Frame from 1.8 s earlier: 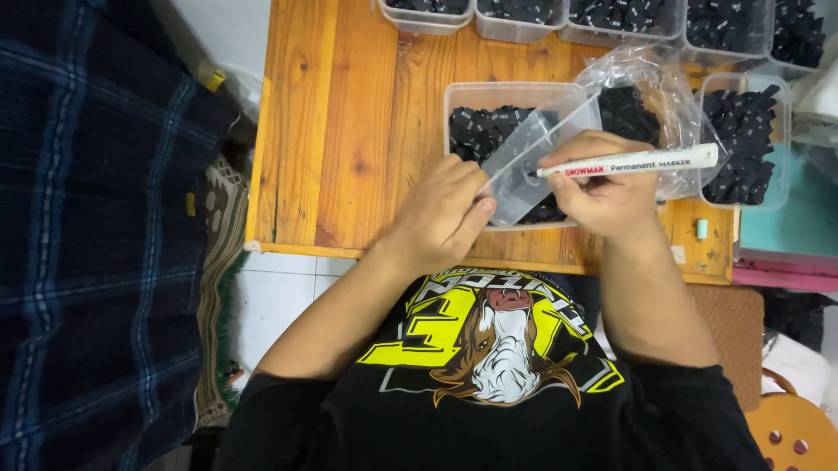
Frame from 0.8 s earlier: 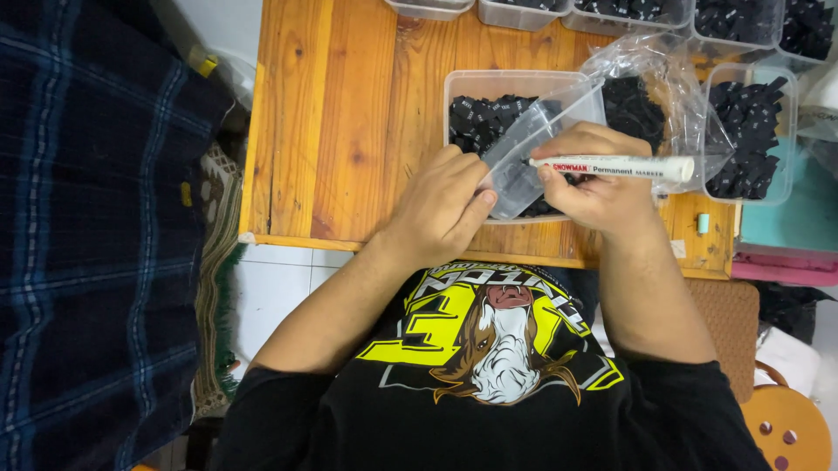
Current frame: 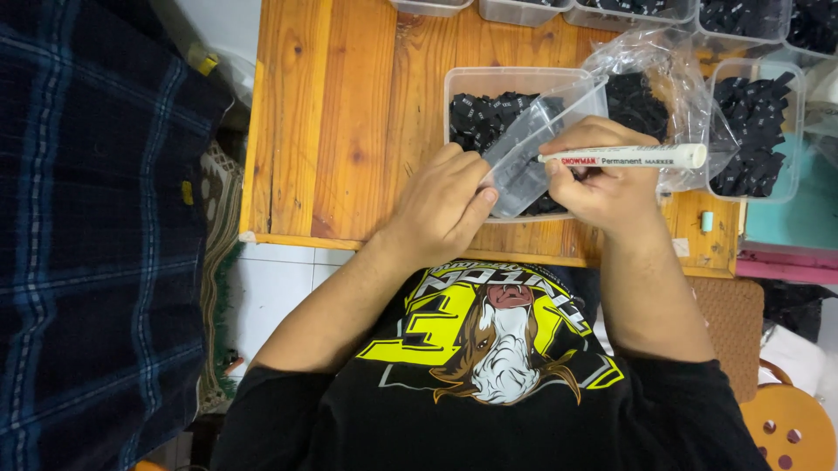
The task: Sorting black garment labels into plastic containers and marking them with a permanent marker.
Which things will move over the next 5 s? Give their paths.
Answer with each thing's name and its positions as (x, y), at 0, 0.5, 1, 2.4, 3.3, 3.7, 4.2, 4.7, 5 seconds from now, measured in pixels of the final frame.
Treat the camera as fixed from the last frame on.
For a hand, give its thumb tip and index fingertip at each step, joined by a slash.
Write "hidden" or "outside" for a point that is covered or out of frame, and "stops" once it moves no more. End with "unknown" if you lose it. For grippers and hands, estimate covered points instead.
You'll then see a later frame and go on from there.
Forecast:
white permanent marker: (621, 157) (617, 155) (676, 137) (650, 149) (654, 148) (652, 160) (641, 170) (652, 160) (650, 158)
left hand: (495, 190)/(479, 202) (496, 190)/(479, 202) (492, 190)/(471, 204) (494, 198)/(471, 199) (517, 211)/(470, 199) stops
right hand: (539, 154)/(540, 152) (541, 148)/(541, 146) (586, 138)/(584, 131) (565, 146)/(566, 137) (565, 145)/(568, 137) (564, 152)/(569, 146) (559, 152)/(564, 147) (566, 145)/(569, 140) (565, 145)/(568, 137)

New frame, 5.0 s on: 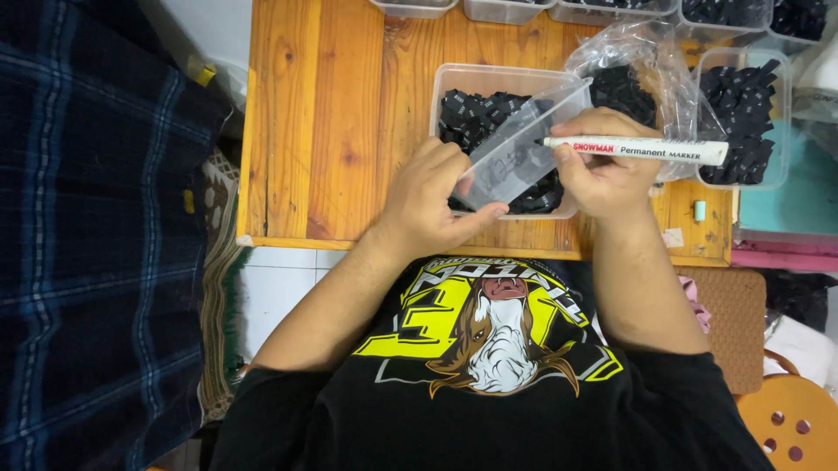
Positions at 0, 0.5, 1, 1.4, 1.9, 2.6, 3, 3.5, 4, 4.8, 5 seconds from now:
white permanent marker: (634, 148) (630, 152) (627, 154) (619, 159) (618, 160) (625, 162) (650, 145) (640, 144) (630, 147) (634, 133) (655, 130)
right hand: (550, 139)/(553, 131) (548, 142)/(551, 135) (547, 140)/(548, 136) (539, 142)/(547, 139) (541, 141)/(548, 140) (544, 151)/(550, 151) (566, 138)/(567, 128) (561, 132)/(564, 123) (554, 145)/(554, 141) (564, 137)/(559, 134) (575, 126)/(573, 120)

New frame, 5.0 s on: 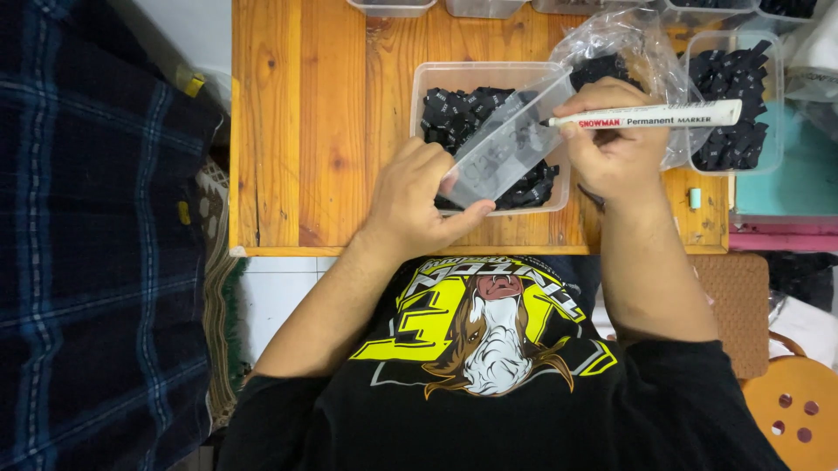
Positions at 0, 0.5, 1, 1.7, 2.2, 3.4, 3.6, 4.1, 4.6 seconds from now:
white permanent marker: (642, 118) (630, 127) (623, 118) (669, 98) (646, 114) (645, 123) stops
right hand: (560, 117)/(559, 112) (551, 120)/(552, 113) (546, 122)/(544, 117) (584, 97)/(583, 99) (569, 107)/(568, 104) stops

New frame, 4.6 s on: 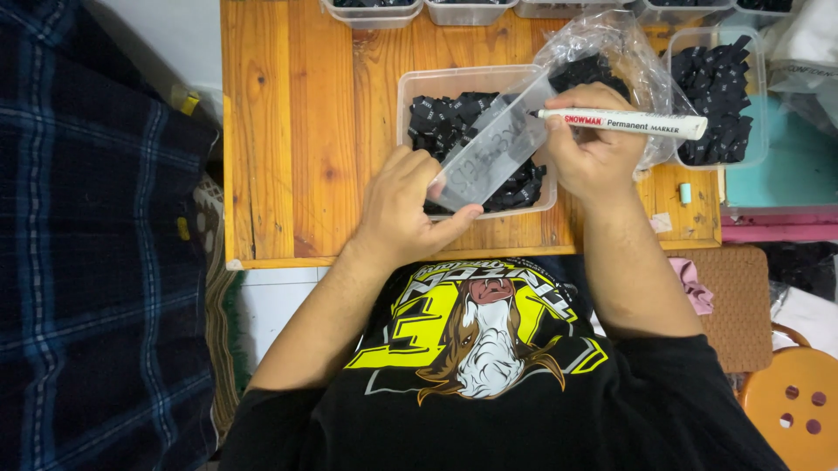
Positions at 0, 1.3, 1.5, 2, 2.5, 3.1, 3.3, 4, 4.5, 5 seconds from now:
white permanent marker: (619, 122) (614, 125) (615, 125) (627, 124) (620, 124) (621, 124) (620, 124) (679, 141) (683, 175) (571, 276)
black marker cap: hidden hidden hidden hidden hidden hidden hidden hidden (378, 162) (453, 217)
left hand: (479, 205)/(427, 201) (478, 205)/(426, 201) (478, 205)/(427, 201) (477, 207)/(424, 201) (476, 205)/(424, 201) (477, 205)/(426, 201) (477, 205)/(426, 200) (467, 200)/(429, 186) (448, 233)/(400, 146) (498, 309)/(480, 161)
right hand: (549, 110)/(549, 106) (545, 110)/(547, 104) (546, 111)/(547, 104) (556, 112)/(555, 105) (549, 114)/(549, 108) (551, 112)/(551, 107) (550, 112)/(549, 108) (605, 122)/(609, 110) (632, 164)/(616, 131) (503, 256)/(511, 234)

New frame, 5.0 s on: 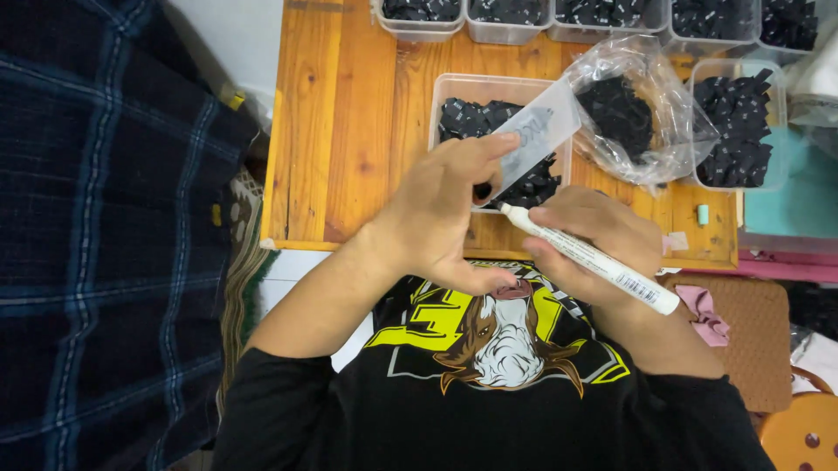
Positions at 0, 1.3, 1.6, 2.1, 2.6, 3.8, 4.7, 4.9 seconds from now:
white permanent marker: (587, 256) (560, 325) (554, 325) (651, 286) (598, 238) (569, 218) (556, 214) (556, 214)
empty clear plastic container: (524, 141) (524, 141) (524, 141) (524, 141) (519, 130) (540, 110) (493, 27) (500, 49)
square plastic container of black labels: (500, 143) (500, 143) (500, 143) (500, 143) (500, 143) (500, 143) (473, 171) (473, 187)
black marker cap: (482, 191) hidden hidden (616, 217) (591, 178) (582, 163) (566, 165) (566, 165)
left hand: (516, 281)/(512, 140) (513, 322)/(542, 289) (510, 346)/(546, 323) (512, 225)/(461, 140) (494, 194)/(461, 148) (470, 155)/(447, 88) (430, 52)/(431, 4) (439, 64)/(445, 25)
right hand: (523, 236)/(533, 214) (538, 324)/(516, 322) (539, 327)/(509, 310) (648, 289)/(623, 242) (578, 216)/(576, 197) (582, 217)/(567, 176) (507, 253)/(532, 203) (512, 269)/(536, 218)

